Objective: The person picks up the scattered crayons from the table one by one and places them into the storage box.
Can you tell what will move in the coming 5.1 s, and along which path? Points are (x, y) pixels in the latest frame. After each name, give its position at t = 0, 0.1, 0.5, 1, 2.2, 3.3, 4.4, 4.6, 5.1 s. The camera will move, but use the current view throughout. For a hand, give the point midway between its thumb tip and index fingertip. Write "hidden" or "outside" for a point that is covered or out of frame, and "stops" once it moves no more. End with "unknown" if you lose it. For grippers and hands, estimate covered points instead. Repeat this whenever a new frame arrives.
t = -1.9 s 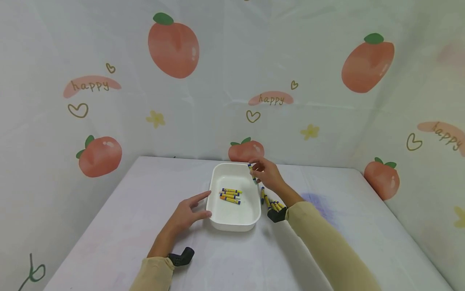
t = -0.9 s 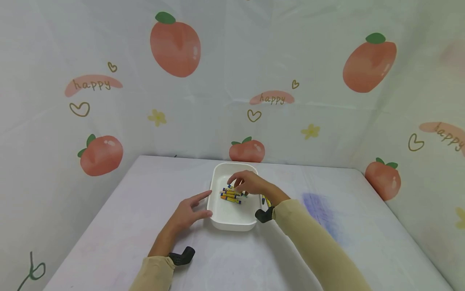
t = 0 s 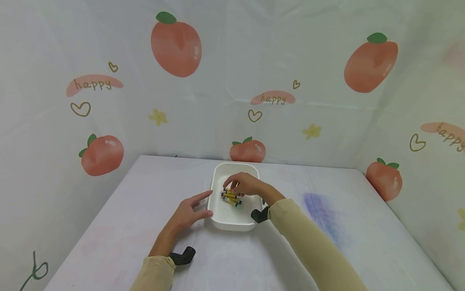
yellow-wrapped crayon with dark bands: (285, 207) (285, 207) (285, 207) (285, 207) (285, 207) (288, 208) (271, 184) (268, 181) (256, 177)
right hand: (226, 191) (226, 190) (231, 184) (248, 179) (277, 201) (278, 204) (264, 178) (263, 175) (251, 170)

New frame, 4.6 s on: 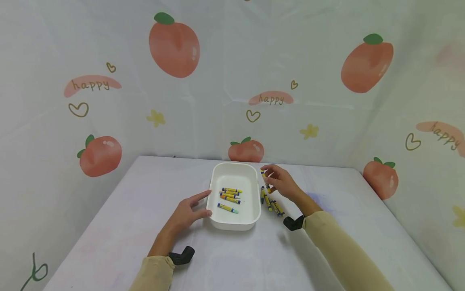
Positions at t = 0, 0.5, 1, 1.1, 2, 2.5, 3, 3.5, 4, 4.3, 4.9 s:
yellow-wrapped crayon with dark bands: (266, 180) (254, 176) (242, 176) (241, 177) (231, 194) (228, 204) stops
right hand: (261, 175) (249, 170) (236, 171) (235, 172) (225, 193) (231, 187) (248, 180) (264, 187) (273, 199) (273, 204) (274, 205)

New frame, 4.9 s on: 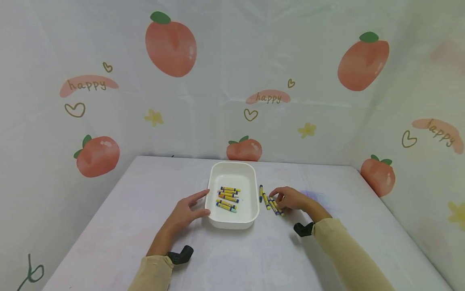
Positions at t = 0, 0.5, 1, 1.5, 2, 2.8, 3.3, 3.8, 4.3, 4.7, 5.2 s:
yellow-wrapped crayon with dark bands: (278, 206) (278, 205) (274, 193) (262, 178) (246, 175) (231, 192) (229, 200) stops
right hand: (272, 204) (275, 200) (271, 187) (258, 173) (240, 170) (226, 188) (225, 188) (237, 177) (254, 177) (264, 187) (267, 199)

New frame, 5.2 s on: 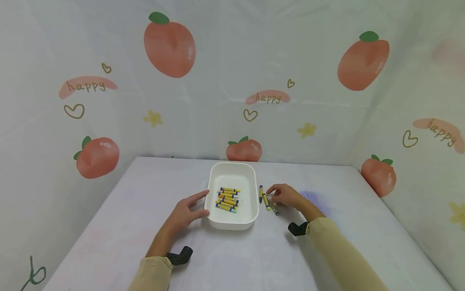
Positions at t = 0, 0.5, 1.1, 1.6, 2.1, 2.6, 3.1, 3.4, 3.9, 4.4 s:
yellow-wrapped crayon with pale tip: (273, 207) (273, 206) (274, 203) (271, 188) (262, 176) (252, 172) (244, 171) (241, 172) (236, 175) (237, 175)
right hand: (267, 199) (266, 203) (268, 200) (267, 184) (258, 172) (247, 168) (239, 167) (233, 169) (230, 173) (231, 173)

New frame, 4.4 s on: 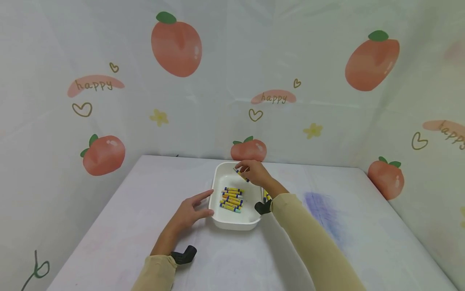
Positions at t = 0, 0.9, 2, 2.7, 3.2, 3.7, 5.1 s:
yellow-wrapped crayon with pale tip: (242, 175) (236, 188) stops
yellow-wrapped crayon with yellow tip: (270, 202) (270, 202) (270, 202) (270, 203) (271, 204) (272, 206) (245, 186)
right hand: (236, 173) (251, 170) (267, 192) (267, 197) (268, 197) (267, 199) (239, 184)

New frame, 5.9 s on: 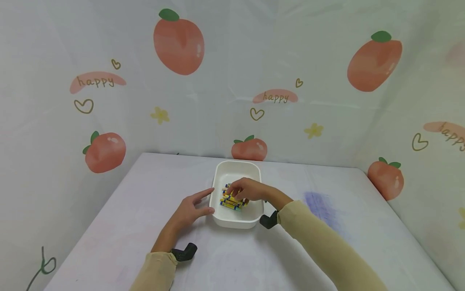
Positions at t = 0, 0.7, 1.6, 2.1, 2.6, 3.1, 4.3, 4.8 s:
yellow-wrapped crayon with yellow tip: (234, 199) (223, 217) stops
yellow-wrapped crayon with dark blue tip: (265, 193) (265, 193) (265, 193) (265, 193) (265, 193) (266, 193) (267, 191) (267, 173)
right hand: (229, 199) (229, 200) (247, 173) (259, 175) (263, 181) (263, 187) (265, 188) (263, 170)

